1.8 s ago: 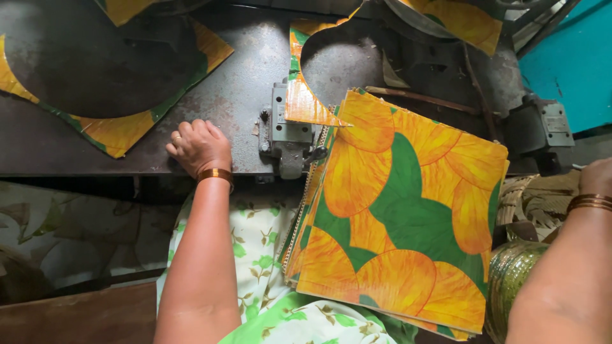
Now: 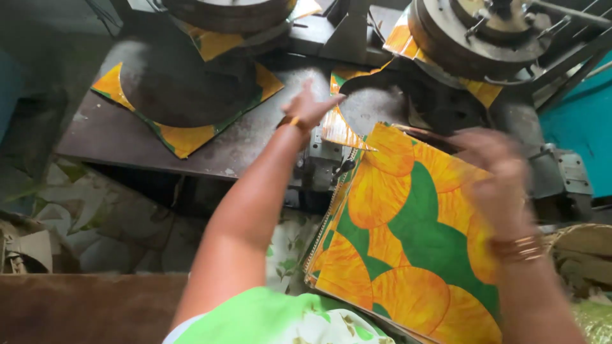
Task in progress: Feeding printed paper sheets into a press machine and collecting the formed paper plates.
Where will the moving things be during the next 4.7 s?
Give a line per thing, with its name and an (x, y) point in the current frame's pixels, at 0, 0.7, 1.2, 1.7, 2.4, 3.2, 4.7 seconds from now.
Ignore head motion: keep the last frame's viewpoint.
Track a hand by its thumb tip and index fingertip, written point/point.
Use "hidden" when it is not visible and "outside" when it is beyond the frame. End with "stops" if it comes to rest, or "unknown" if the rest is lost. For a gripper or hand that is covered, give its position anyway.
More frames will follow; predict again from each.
yellow-green paper offcut: (184, 140) (192, 146) outside hidden hidden hidden hidden
yellow-green paper offcut: (338, 124) (267, 108) (119, 131) hidden hidden hidden hidden
yellow paper trim ring: (216, 43) (216, 43) (216, 43) (216, 43) (220, 58) outside hidden
valve lever with black knob: (344, 167) (368, 154) hidden hidden (369, 116) (366, 103) hidden
left hand: (337, 105)/(309, 85) (246, 147)/(229, 127) (24, 201)/outside (130, 171)/(95, 152) (216, 75)/(220, 78) (32, 191)/(34, 189) (192, 133)/(194, 133)
right hand: (464, 162)/(467, 149) (351, 146)/(348, 142) unknown

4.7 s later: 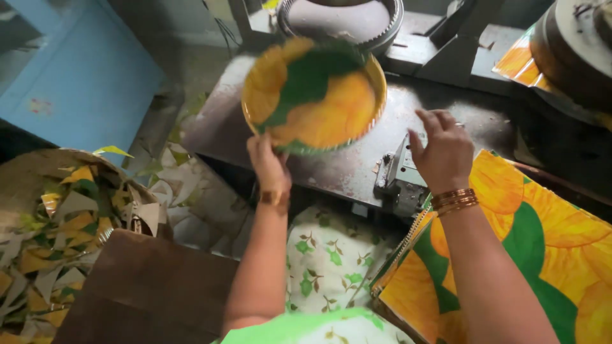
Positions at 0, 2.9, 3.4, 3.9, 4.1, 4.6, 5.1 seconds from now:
yellow-green printed paper sheet: (521, 253) hidden hidden hidden (323, 57) (316, 55) (333, 56)
valve lever with black knob: hidden (448, 175) (427, 203) (424, 202) (422, 207) (418, 205) (411, 211)
left hand: (265, 133)/(266, 134) (301, 38)/(298, 47) unknown
right hand: (416, 128)/(422, 112) (510, 218)/(519, 192) (420, 205)/(412, 213) (414, 205)/(413, 214) (416, 203)/(413, 213) (423, 192)/(418, 203) (402, 213)/(406, 224)

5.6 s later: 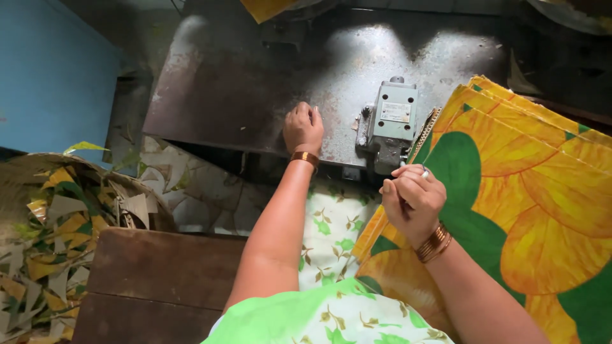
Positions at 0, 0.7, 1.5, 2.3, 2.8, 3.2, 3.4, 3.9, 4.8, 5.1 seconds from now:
left hand: (316, 108)/(310, 114) (319, 109)/(311, 111) (320, 116)/(312, 119) (304, 126)/(293, 129) (308, 122)/(298, 127) (307, 123)/(297, 127) (307, 123)/(296, 126) (305, 121)/(294, 125) (309, 118)/(295, 122) (316, 120)/(303, 124)
right hand: (386, 176)/(392, 190) (382, 175)/(390, 188) (395, 175)/(398, 172) outside outside outside outside outside outside outside

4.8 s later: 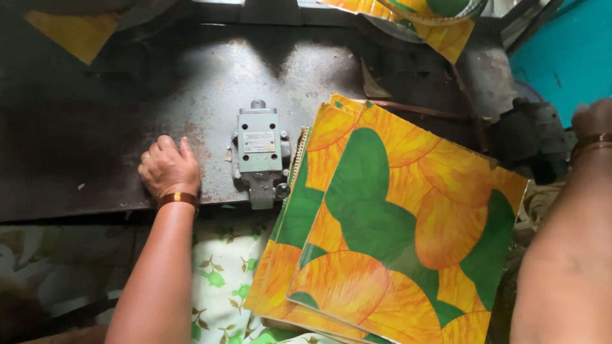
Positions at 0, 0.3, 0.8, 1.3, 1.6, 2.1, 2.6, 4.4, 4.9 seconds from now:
yellow-green paper plate: (432, 10) (432, 10) (432, 10) outside (378, 34) outside outside hidden hidden
yellow-green printed paper sheet: (406, 227) (406, 227) (406, 227) (406, 227) (406, 227) (406, 227) (406, 227) (406, 227) (416, 217)
left hand: (186, 140)/(171, 146) (195, 140)/(180, 147) (200, 132)/(185, 137) (197, 140)/(182, 145) (201, 132)/(185, 136) unknown
right hand: (587, 100)/(593, 108) (462, 93)/(467, 79) (340, 152)/(350, 114) (387, 21)/(404, 1) (400, 109)/(391, 97) outside outside unknown

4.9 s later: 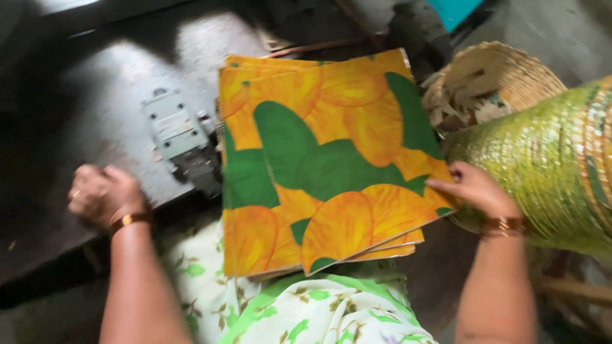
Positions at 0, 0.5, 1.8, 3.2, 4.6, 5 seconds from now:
yellow-green printed paper sheet: (344, 158) (327, 67) outside outside stops
valve lever with black knob: hidden hidden (451, 41) (478, 54) stops
right hand: (427, 189)/(447, 174) (451, 75)/(449, 82) outside (496, 42)/(498, 53) stops

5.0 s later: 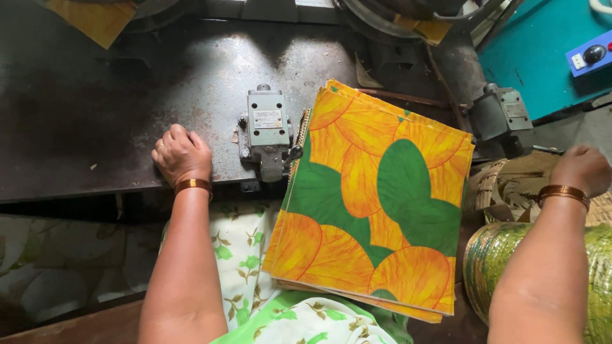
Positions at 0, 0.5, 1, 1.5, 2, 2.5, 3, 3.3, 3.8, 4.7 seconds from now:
yellow-green printed paper sheet: (94, 21) (94, 21) (94, 21) (94, 21) (79, 45) outside hidden hidden hidden hidden
valve lever with black knob: (295, 153) (295, 153) (295, 153) (278, 100) (292, 102) (290, 100) (291, 101) (293, 97) (299, 101) (299, 103)
left hand: (194, 134)/(183, 134) (195, 129)/(184, 129) (193, 128)/(185, 127) (151, 87)/(158, 97) (99, 70)/(106, 67) outside (71, 79)/(69, 65) outside outside (172, 10)/outside
right hand: (590, 148)/(582, 160) (585, 150)/(581, 158) (443, 93)/(435, 77) (260, 87)/(257, 74) (276, 86)/(273, 76) (269, 88)/(272, 90) (267, 81)/(274, 92) (271, 79)/(273, 85) (277, 83)/(280, 87) (279, 88)/(283, 95)

